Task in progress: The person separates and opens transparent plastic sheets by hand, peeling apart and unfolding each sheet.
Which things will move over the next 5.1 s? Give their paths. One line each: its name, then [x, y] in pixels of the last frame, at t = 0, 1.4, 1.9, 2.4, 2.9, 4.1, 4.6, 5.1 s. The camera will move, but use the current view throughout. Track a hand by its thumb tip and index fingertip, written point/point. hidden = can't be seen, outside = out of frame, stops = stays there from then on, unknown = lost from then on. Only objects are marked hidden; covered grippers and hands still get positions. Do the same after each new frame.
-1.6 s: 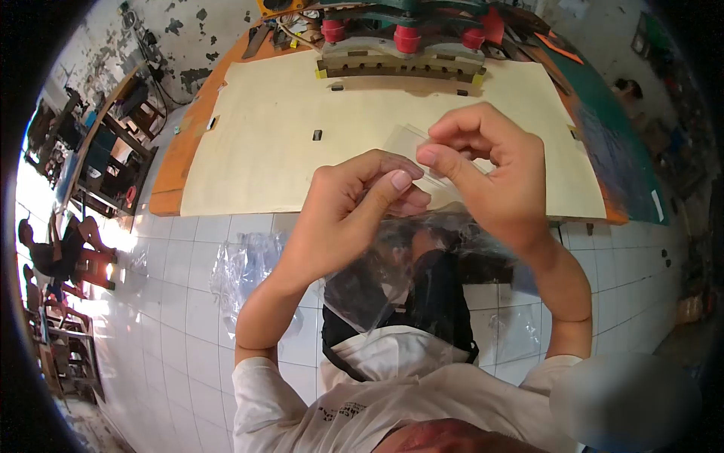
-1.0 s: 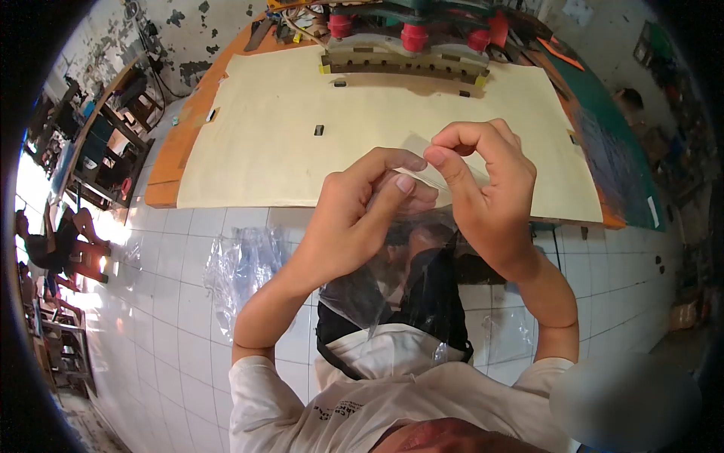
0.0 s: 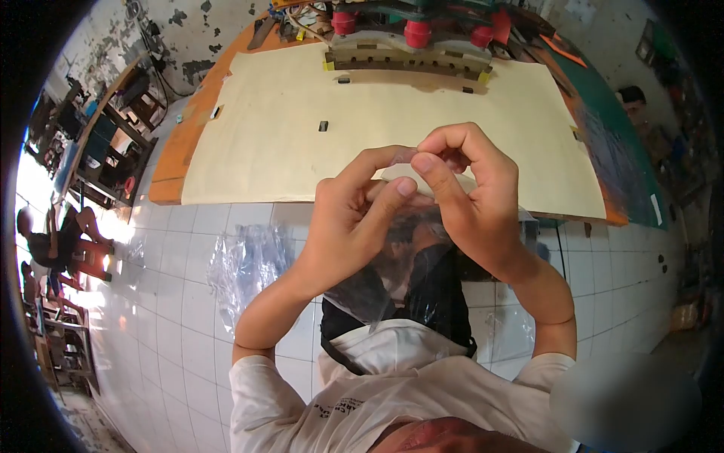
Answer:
transparent plastic sheet: [409, 249] [405, 242] [435, 229] [429, 220] [431, 216] [422, 230] [430, 230] [430, 224]
left hand: [407, 181]/[413, 155] [407, 176]/[414, 177] [109, 203]/[141, 145] unknown
right hand: [423, 158]/[430, 153] [430, 164]/[427, 153] [458, 155]/[453, 153] [457, 157]/[455, 158] [468, 152]/[465, 153] [458, 142]/[451, 142] [457, 146]/[452, 142] [460, 149]/[453, 144]

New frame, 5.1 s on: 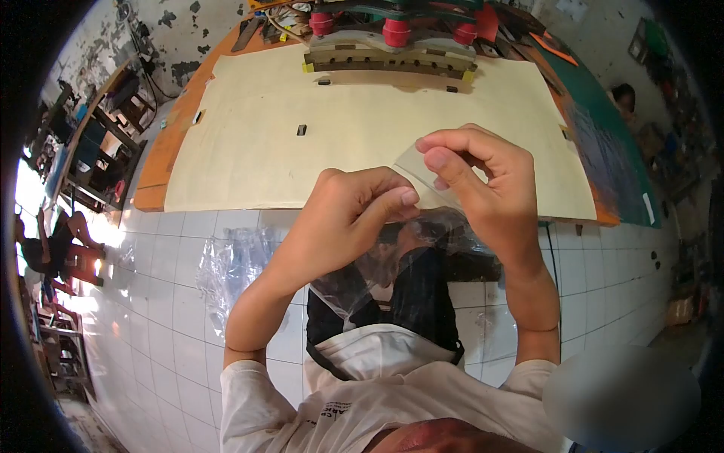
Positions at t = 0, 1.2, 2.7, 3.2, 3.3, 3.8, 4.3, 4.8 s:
transparent plastic sheet: [402, 236] [444, 220] [464, 224] [459, 222] [457, 221] [454, 226] [450, 227] [444, 225]
left hand: [408, 193]/[407, 202] [390, 228]/[396, 213] [409, 213]/[392, 145] [400, 221]/[395, 157] [391, 223]/[396, 174] [385, 230]/[393, 215] [258, 241]/[251, 221] [280, 290]/[275, 279]
right hand: [432, 155]/[425, 149] [566, 124]/[552, 119] [556, 113]/[546, 99] [549, 113]/[535, 104] [544, 115]/[530, 105] [540, 112]/[525, 103] [558, 106]/[544, 99] [556, 111]/[545, 104]

